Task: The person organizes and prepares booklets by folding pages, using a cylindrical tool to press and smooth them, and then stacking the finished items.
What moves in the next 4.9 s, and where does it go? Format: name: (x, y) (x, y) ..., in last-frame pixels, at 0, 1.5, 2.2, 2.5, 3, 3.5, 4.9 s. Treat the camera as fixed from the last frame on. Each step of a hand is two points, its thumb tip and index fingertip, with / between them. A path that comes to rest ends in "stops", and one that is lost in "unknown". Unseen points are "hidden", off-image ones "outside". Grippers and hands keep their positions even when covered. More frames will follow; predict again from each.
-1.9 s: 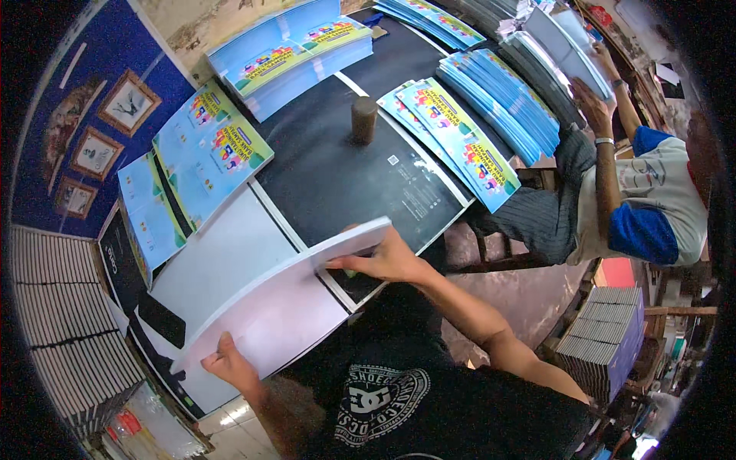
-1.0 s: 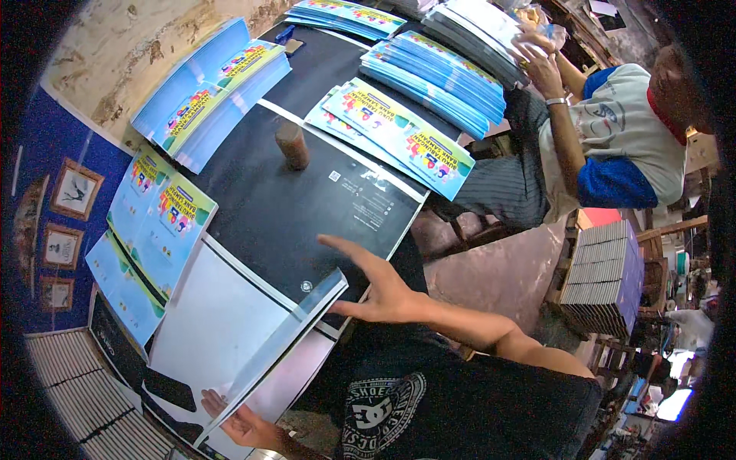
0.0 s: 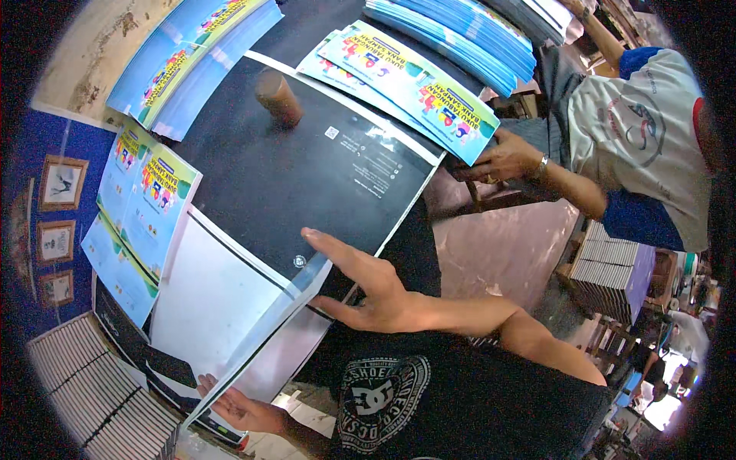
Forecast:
stack of blue printed booklet sheets with white backs: (265, 330) (262, 328) (292, 351) (262, 318) (299, 314) stops
left hand: (224, 387)/(202, 385) (219, 386)/(203, 378) (235, 372)/(227, 367) (258, 389)/(255, 388) (289, 389)/(290, 388) (324, 407)/(301, 395) (306, 383)/(275, 377)
right hand: (321, 300)/(314, 232) (322, 283)/(310, 240) (336, 281)/(327, 266) (359, 310)/(354, 299) (373, 296)/(395, 289) (406, 313)/(391, 269) (383, 267)/(356, 267)

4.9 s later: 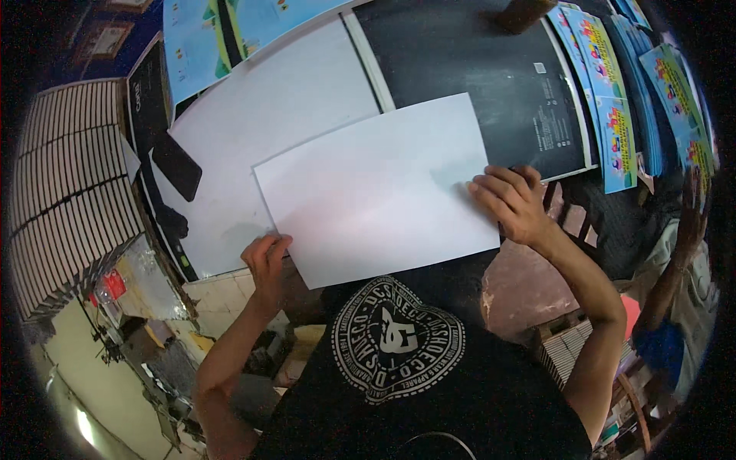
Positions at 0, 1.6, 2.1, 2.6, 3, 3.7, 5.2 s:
left hand: (310, 264)/(287, 239) (296, 243)/(281, 231) (288, 246)/(277, 234) (287, 244)/(278, 234) (292, 250)/(277, 235) (277, 242)/(273, 234) (292, 255)/(283, 225)
right hand: (486, 207)/(469, 188) (481, 199)/(470, 187) (475, 201)/(466, 186) (476, 199)/(466, 184) (477, 201)/(467, 180) (468, 209)/(468, 147) (481, 202)/(477, 167)

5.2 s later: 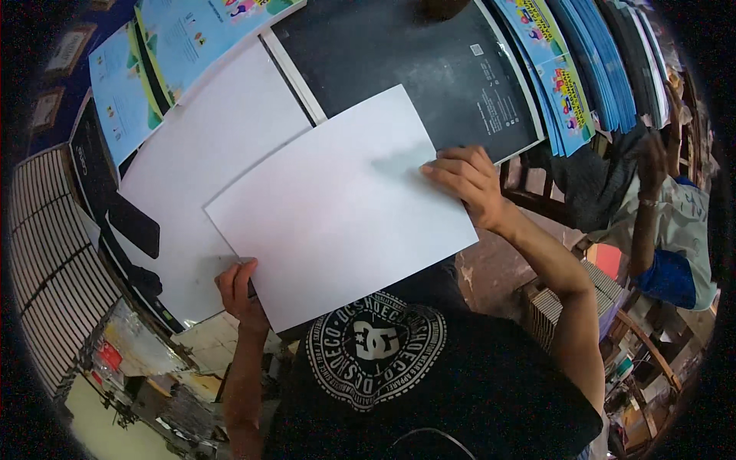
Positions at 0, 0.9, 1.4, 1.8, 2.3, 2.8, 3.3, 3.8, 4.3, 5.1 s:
stack of blue printed booklet sheets with white backs: (339, 209) (337, 207) (336, 211) (334, 211) (338, 208) (332, 209) (312, 175) (321, 179) (303, 177) (293, 181)
left hand: (266, 291)/(250, 262) (261, 274)/(245, 262) (276, 276)/(254, 262) (267, 273)/(249, 263) (265, 273)/(249, 262) (250, 273)/(242, 262) (247, 243)/(242, 238) (251, 238)/(245, 234) (261, 239)/(255, 239) (68, 317)/(67, 311)
right hand: (436, 200)/(425, 168) (433, 201)/(422, 160) (442, 197)/(438, 156) (433, 198)/(422, 154) (435, 200)/(426, 145) (434, 179)/(421, 126) (396, 161)/(413, 79) (376, 201)/(369, 77) (249, 198)/(250, 136) (240, 192)/(249, 124)

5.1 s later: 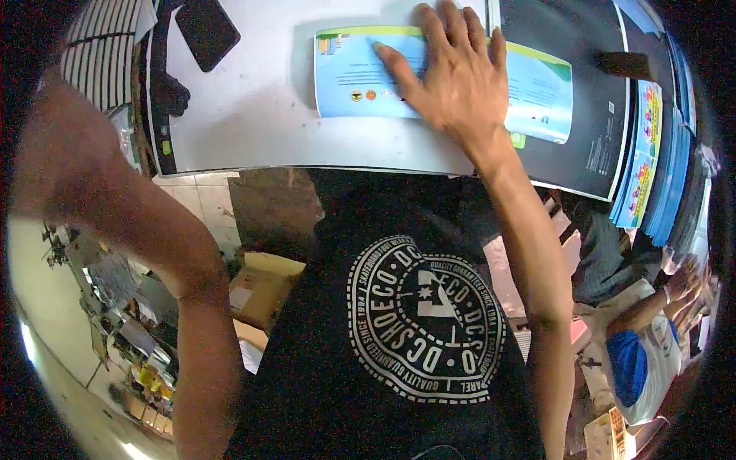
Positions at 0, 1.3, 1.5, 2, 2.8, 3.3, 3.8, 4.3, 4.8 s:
stack of blue printed booklet sheets with white backs: (446, 80) (450, 90) (455, 87) (463, 88) (467, 88) (461, 83) (461, 87) (475, 85) (487, 85)
right hand: (391, 51)/(441, 9) (409, 51)/(442, 38) (410, 50)/(442, 37) (410, 50)/(440, 37) (412, 55)/(443, 36) (415, 46)/(430, 32) (345, 256)/(348, 135) (376, 238)/(396, 49) (402, 100)/(451, 11)

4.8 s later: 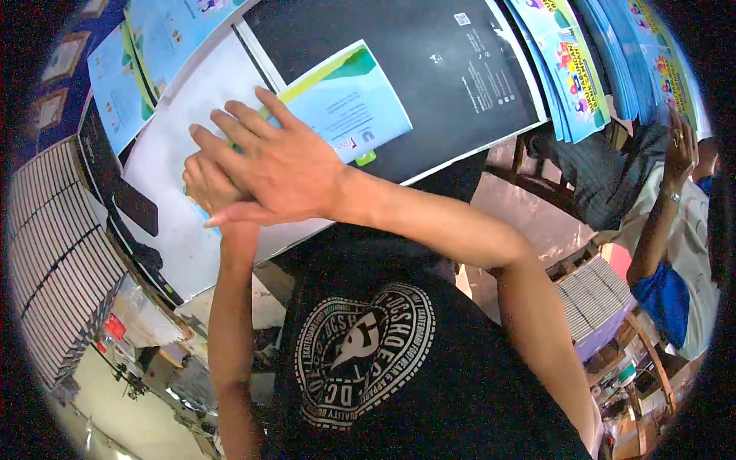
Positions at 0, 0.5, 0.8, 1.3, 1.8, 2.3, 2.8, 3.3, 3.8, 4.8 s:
stack of blue printed booklet sheets with white backs: (305, 129) (296, 135) (301, 130) (293, 138) (286, 140) (300, 131) (281, 141) (284, 140) (298, 136) (285, 141)
left hand: (243, 152)/(222, 142) (235, 158)/(217, 151) (226, 161)/(212, 154) (221, 148)/(214, 142) (251, 125)/(241, 112) (243, 129)/(239, 128) (232, 138)/(228, 139) (236, 126)/(233, 133) (244, 131)/(241, 136) (248, 121)/(244, 122)
right hand: (219, 230)/(204, 132) (238, 254)/(193, 150) (215, 272)/(164, 162) (253, 139)/(264, 115) (260, 132)/(268, 109) (246, 248)/(204, 121) outside (250, 448)/(158, 436) (272, 105)/(297, 88) outside/(160, 419)

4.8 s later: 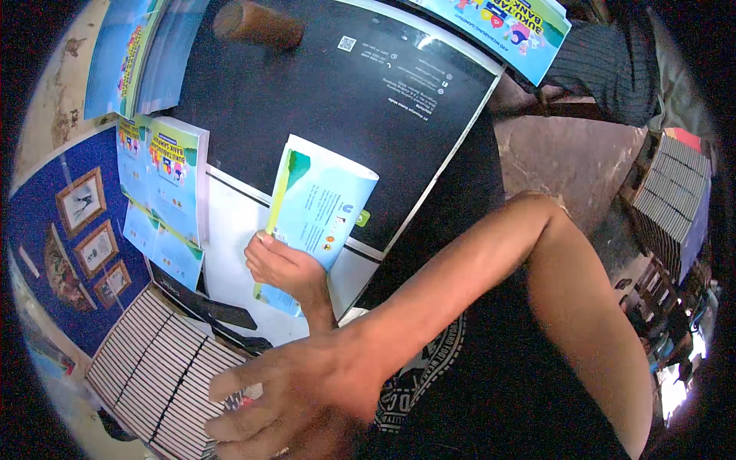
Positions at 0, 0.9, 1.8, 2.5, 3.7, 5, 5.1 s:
left hand: (267, 234)/(267, 231) (271, 241)/(264, 242) (295, 219)/(257, 221) (285, 228)/(255, 232) (277, 236)/(268, 236) (251, 284)/(226, 271) (257, 288)/(234, 262)
right hand: outside/(254, 448) (316, 344)/(248, 300) (337, 342)/(259, 286) (301, 334)/(236, 290) (335, 336)/(231, 275) (277, 264)/(254, 234) (281, 266)/(257, 239)

